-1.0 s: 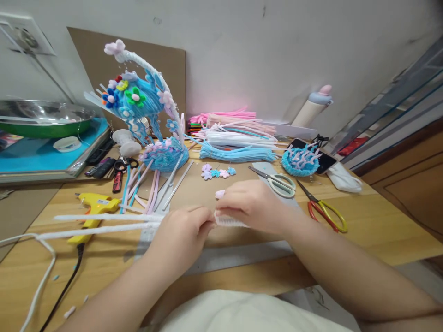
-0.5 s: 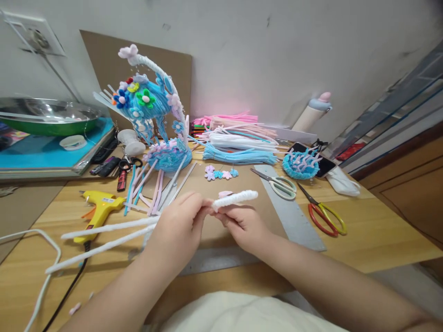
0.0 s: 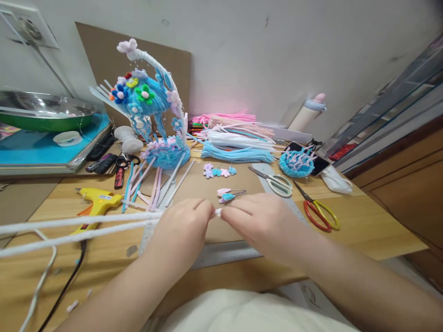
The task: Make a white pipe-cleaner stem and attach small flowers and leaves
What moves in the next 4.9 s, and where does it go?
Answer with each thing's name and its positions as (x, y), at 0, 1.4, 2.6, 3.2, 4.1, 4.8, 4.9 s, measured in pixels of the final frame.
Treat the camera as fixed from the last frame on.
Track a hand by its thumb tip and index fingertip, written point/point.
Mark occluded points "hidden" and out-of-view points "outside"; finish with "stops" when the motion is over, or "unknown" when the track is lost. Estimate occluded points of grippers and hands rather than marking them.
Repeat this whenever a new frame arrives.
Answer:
thick white pipe-cleaner stem: (158, 218) (194, 218) (159, 222) (157, 222) (172, 217) (165, 214) (166, 214)
left hand: (207, 214)/(209, 219) (220, 228)/(226, 235) (214, 215)/(212, 217) (214, 211)/(211, 222) (216, 209)/(218, 217) (209, 207)/(211, 216) (210, 207)/(212, 217)
right hand: (232, 218)/(229, 223) (226, 218)/(226, 219) (220, 211)/(219, 215) (222, 211)/(219, 207) (224, 209)/(229, 213) (233, 128)/(228, 127) (229, 125)/(225, 126)

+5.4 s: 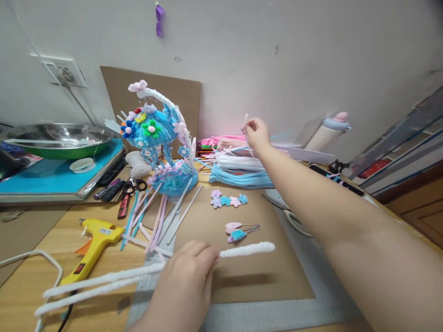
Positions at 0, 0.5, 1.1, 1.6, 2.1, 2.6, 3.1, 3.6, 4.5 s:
thick white pipe-cleaner stem: (162, 267) (176, 270) (183, 275) (184, 271) (159, 281) (167, 287) (157, 288) (153, 282) (185, 290)
single white pipe cleaner: (249, 140) (267, 232) (290, 267) (271, 266) (286, 297) (280, 289) (290, 289) (270, 309) outside
left hand: (209, 258)/(222, 262) (215, 278)/(226, 288) (223, 285)/(241, 265) (219, 274)/(225, 278) (217, 272)/(218, 276) (216, 280)/(220, 285) (227, 309)/(237, 309) (212, 272)/(216, 276) (219, 295)/(229, 301)
right hand: (247, 126)/(242, 126) (252, 244)/(252, 252) (266, 283)/(257, 296) (246, 268)/(242, 271) (251, 305)/(248, 308) (259, 294)/(255, 301) (258, 297)/(260, 299) (235, 301)/(229, 312) (252, 308)/(250, 297)

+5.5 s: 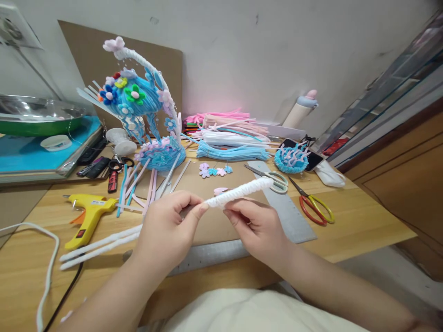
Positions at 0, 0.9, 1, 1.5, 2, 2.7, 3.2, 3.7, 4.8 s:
thick white pipe-cleaner stem: (170, 220) (169, 214) (180, 216) (177, 213) (167, 213) (160, 219) (175, 213) (175, 205) (240, 193)
single white pipe cleaner: (242, 220) (259, 196) (239, 203) (251, 204) (264, 205) (224, 222) hidden hidden hidden
left hand: (206, 204)/(206, 211) (217, 224)/(217, 231) (218, 224)/(220, 229) (209, 209)/(216, 211) (217, 224)/(219, 232) (205, 205)/(211, 212) (211, 224)/(219, 232) (202, 199)/(216, 199) unknown
right hand: (230, 214)/(222, 214) (229, 217)/(232, 220) (225, 217)/(229, 216) (222, 213)/(219, 218) (227, 222)/(235, 227) (221, 221)/(218, 230) (226, 220)/(228, 220) (210, 204)/(204, 217) (220, 159)/(215, 165)

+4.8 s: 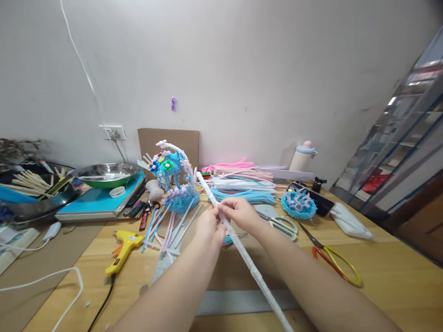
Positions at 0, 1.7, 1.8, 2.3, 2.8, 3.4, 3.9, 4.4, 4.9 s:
thick white pipe-cleaner stem: (234, 236) (225, 231) (225, 231) (226, 237) (224, 281) (241, 239) (241, 290) (240, 294) (254, 291)
single white pipe cleaner: hidden hidden hidden hidden hidden (242, 276) outside outside outside

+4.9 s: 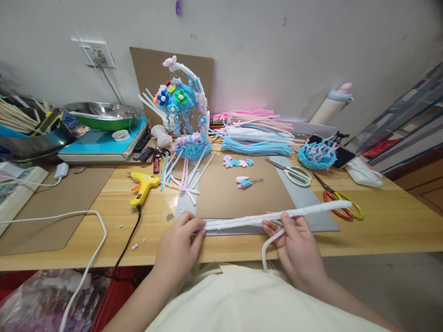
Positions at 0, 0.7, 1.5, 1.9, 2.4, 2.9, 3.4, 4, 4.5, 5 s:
thick white pipe-cleaner stem: (277, 216) (275, 216) (315, 159) (272, 199) (267, 201) (278, 110) (248, 182) (226, 214) (229, 205) (249, 218)
single white pipe cleaner: (267, 243) (268, 241) (328, 160) hidden hidden hidden hidden (295, 198) (267, 224) (297, 254)
left hand: (202, 229)/(206, 227) (206, 226)/(208, 228) (220, 200)/(220, 196) (245, 165)/(247, 176) (249, 169)/(248, 175) (281, 119)/(280, 112) (262, 181)/(272, 172) (258, 213)/(257, 222) (255, 201)/(256, 206) (265, 219)/(276, 222)
right hand: (282, 213)/(284, 214) (285, 211)/(285, 213) (312, 136)/(308, 139) (259, 186)/(256, 189) (255, 189)/(252, 193) (285, 103)/(282, 108) (275, 179)/(268, 188) (283, 216)/(280, 224) (273, 228)/(260, 230) (265, 211)/(267, 232)

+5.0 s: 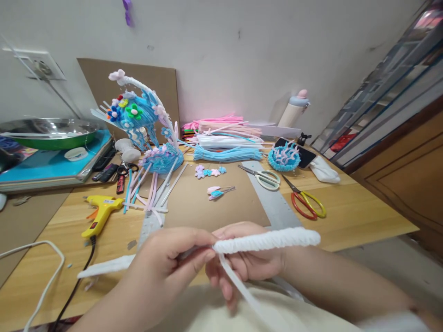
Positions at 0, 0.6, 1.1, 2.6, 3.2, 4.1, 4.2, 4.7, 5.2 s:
thick white pipe-cleaner stem: (197, 251) (173, 258) (193, 251) (191, 252) (191, 260) (191, 259) (199, 260) (205, 255) (186, 257)
single white pipe cleaner: (242, 289) (236, 244) (226, 233) (230, 260) (244, 241) (241, 254) (235, 244) (254, 265) (293, 270)
left hand: (212, 250)/(225, 251) (210, 251)/(215, 256) (210, 247)/(218, 241) (219, 247)/(220, 256) (219, 262)/(217, 278) (207, 267)/(225, 257) (208, 267)/(227, 259) (222, 256)/(225, 266) (221, 255)/(223, 266)
right hand: (216, 238)/(215, 265) (227, 251)/(233, 257) (224, 232)/(222, 237) (223, 262)/(213, 247) (233, 253)/(231, 257) (235, 244)/(223, 248) (237, 243)/(222, 243) (230, 237)/(219, 240) (238, 261)/(234, 266)

